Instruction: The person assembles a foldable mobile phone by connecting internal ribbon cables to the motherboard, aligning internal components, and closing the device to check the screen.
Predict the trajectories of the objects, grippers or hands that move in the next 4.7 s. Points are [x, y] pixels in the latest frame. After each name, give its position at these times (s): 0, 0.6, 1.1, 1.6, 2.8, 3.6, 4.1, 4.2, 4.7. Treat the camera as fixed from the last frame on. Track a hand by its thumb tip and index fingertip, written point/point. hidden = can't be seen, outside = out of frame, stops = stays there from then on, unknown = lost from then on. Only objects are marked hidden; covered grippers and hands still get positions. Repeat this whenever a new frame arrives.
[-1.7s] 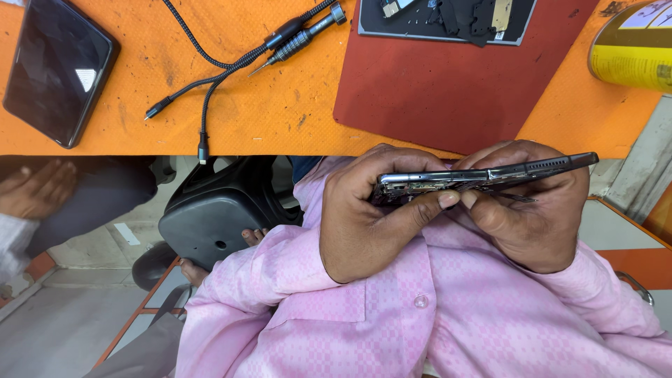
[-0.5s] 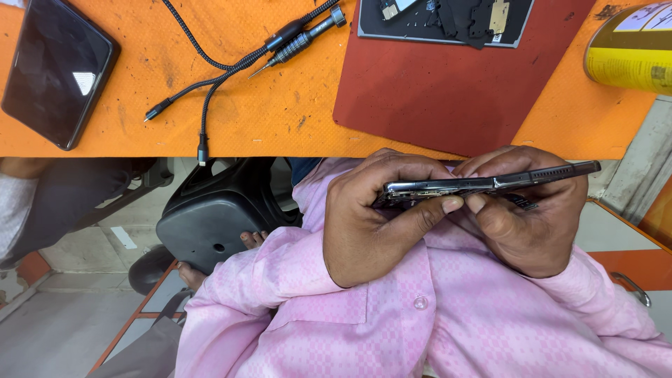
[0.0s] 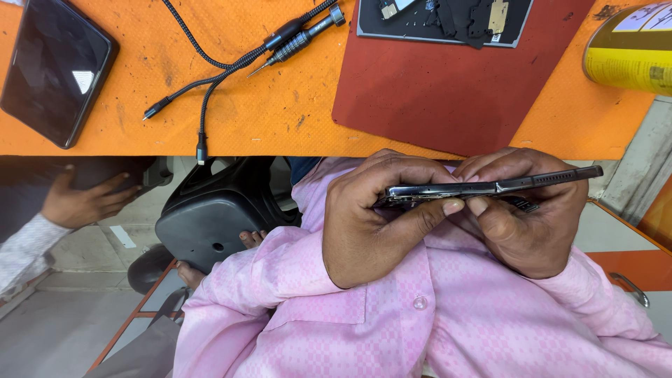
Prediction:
black foldable phone with exposed internals: [488, 190] [483, 182] [439, 138] [414, 137] [425, 137] [422, 147] stops
left hand: [454, 207]/[443, 188] [448, 201]/[438, 174] [426, 142]/[403, 76] [424, 137]/[449, 19] [408, 211]/[421, 165] [411, 186]/[430, 166] [413, 209]/[432, 192] [415, 207]/[434, 190] [426, 175]/[437, 151]
right hand: [475, 197]/[483, 188] [463, 194]/[476, 182] [565, 136]/[448, 116] [521, 105]/[428, 90] [480, 131]/[433, 119] [459, 145]/[439, 127] [450, 156]/[438, 134] [449, 159]/[439, 139] [446, 161]/[438, 148]

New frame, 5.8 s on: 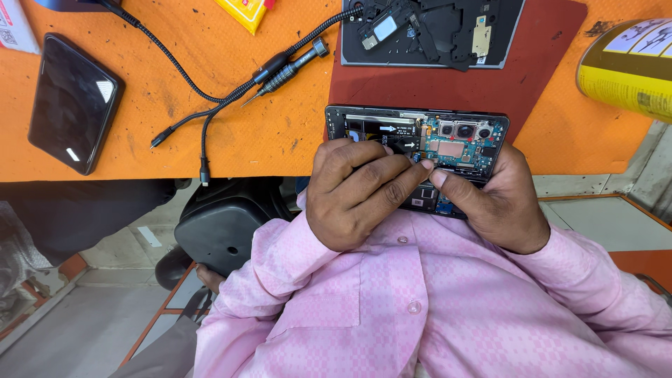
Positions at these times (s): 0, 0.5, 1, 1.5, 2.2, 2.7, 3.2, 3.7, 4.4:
black foldable phone with exposed internals: [416, 158] [416, 157] [421, 158] [431, 167] [440, 170] [441, 171] [440, 172] [442, 170] [450, 170]
left hand: [407, 193]/[425, 161] [404, 189]/[429, 158] [408, 192]/[433, 171] [422, 194]/[439, 186] [437, 178]/[415, 121] [436, 181]/[415, 132] [433, 183]/[417, 134] [425, 187]/[398, 119] [426, 192]/[410, 130]
right hand: [438, 174]/[428, 153] [441, 174]/[429, 150] [451, 173]/[439, 163] [455, 178]/[450, 172] [457, 182]/[459, 172] [453, 182]/[458, 174] [448, 184]/[458, 175] [456, 183]/[466, 178] [459, 179]/[472, 175]

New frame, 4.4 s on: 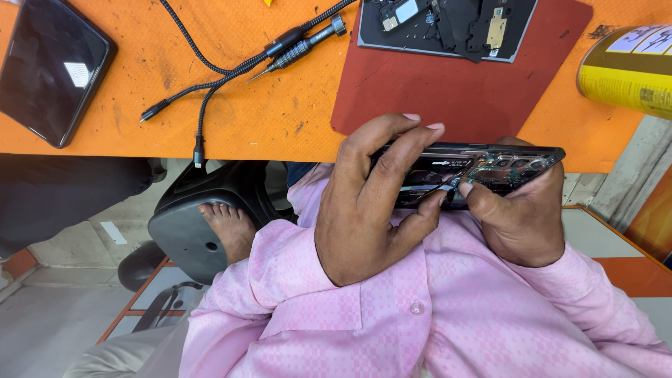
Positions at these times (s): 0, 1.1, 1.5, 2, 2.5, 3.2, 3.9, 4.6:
black foldable phone with exposed internals: [459, 175] [459, 173] [459, 173] [462, 171] [463, 172] [462, 169] [427, 140] [472, 121]
left hand: [437, 197]/[431, 133] [437, 193]/[421, 131] [447, 191]/[423, 125] [453, 184]/[424, 123] [449, 188]/[431, 127] [448, 188]/[433, 124] [363, 126]/[360, 89] [376, 167]/[392, 135]
right hand: [464, 185]/[475, 183] [471, 184]/[475, 180] [471, 185]/[475, 181] [474, 185]/[473, 178] [468, 184]/[473, 175] [469, 180]/[472, 165] [520, 177]/[483, 123] [531, 144]/[538, 109]

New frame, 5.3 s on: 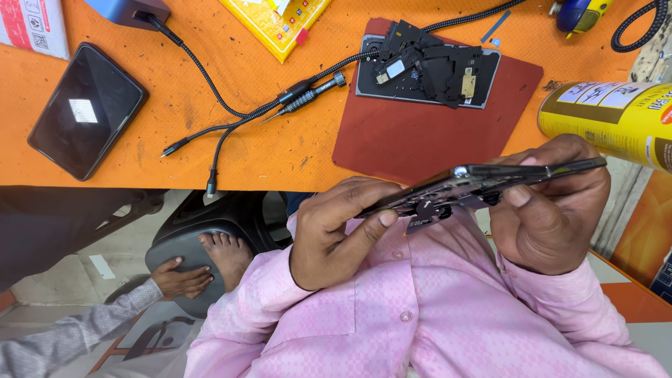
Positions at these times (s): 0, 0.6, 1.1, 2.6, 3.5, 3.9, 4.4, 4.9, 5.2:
black foldable phone with exposed internals: [475, 189] [470, 166] [466, 156] [463, 177] [401, 241] [401, 245] [385, 209] [416, 156] [406, 148]
left hand: [391, 214]/[398, 190] [389, 204]/[401, 178] [399, 203]/[402, 168] [417, 195]/[381, 134] [378, 231]/[391, 219] [376, 240]/[385, 227] [362, 194]/[378, 182] [395, 165]/[387, 132] [401, 149]/[392, 120]
right hand: [511, 192]/[532, 175] [516, 197]/[507, 156] [496, 179]/[478, 137] [482, 202]/[478, 176] [431, 199]/[401, 172] [432, 194]/[396, 174] [450, 187]/[410, 137] [466, 181]/[496, 165] [465, 156]/[484, 146]

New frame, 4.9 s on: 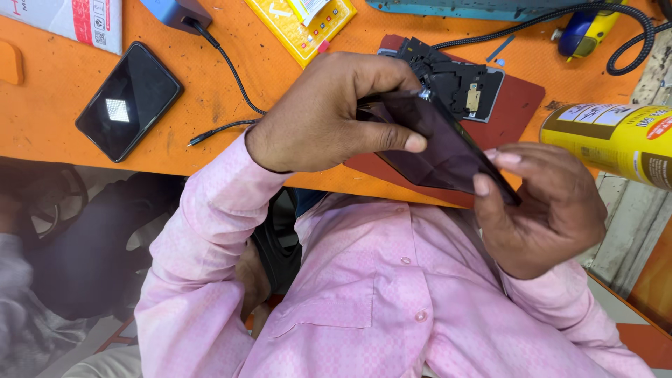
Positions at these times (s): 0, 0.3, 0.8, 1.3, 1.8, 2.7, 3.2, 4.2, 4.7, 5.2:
black foldable phone with exposed internals: [436, 145] [426, 138] [424, 133] [420, 132] stops
left hand: [417, 150]/[412, 118] [423, 136]/[417, 109] [430, 126]/[419, 100] [430, 123]/[422, 94] [429, 122]/[425, 93] [431, 122]/[428, 93] [431, 122]/[430, 94] [431, 122]/[426, 95] stops
right hand: [480, 174]/[510, 159] [480, 151]/[499, 143] [481, 141]/[499, 128] [480, 138]/[497, 125] stops

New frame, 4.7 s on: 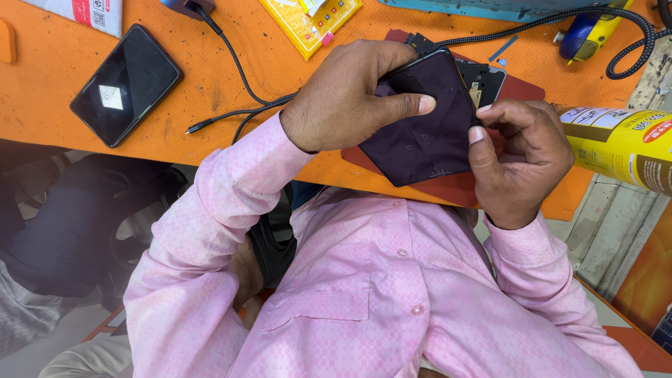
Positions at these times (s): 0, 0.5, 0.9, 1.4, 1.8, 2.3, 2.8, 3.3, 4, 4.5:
black foldable phone with exposed internals: [418, 121] [417, 121] [416, 121] [417, 121] [417, 121] [417, 122] [418, 122] [417, 122] [416, 124] [424, 144]
left hand: [430, 109]/[427, 85] [429, 108]/[424, 86] [429, 109]/[423, 87] [429, 109]/[424, 86] [429, 107]/[423, 85] [429, 108]/[422, 85] [431, 110]/[420, 85] [430, 110]/[421, 87] [428, 111]/[418, 88] [428, 142]/[414, 111]
right hand: [475, 124]/[488, 115] [475, 125]/[488, 119] [474, 123]/[484, 118] [475, 122]/[485, 117] [475, 123]/[485, 117] [475, 126]/[485, 120] [476, 124]/[484, 119] [477, 128]/[486, 122] [474, 127]/[484, 122] [449, 150]/[477, 123]

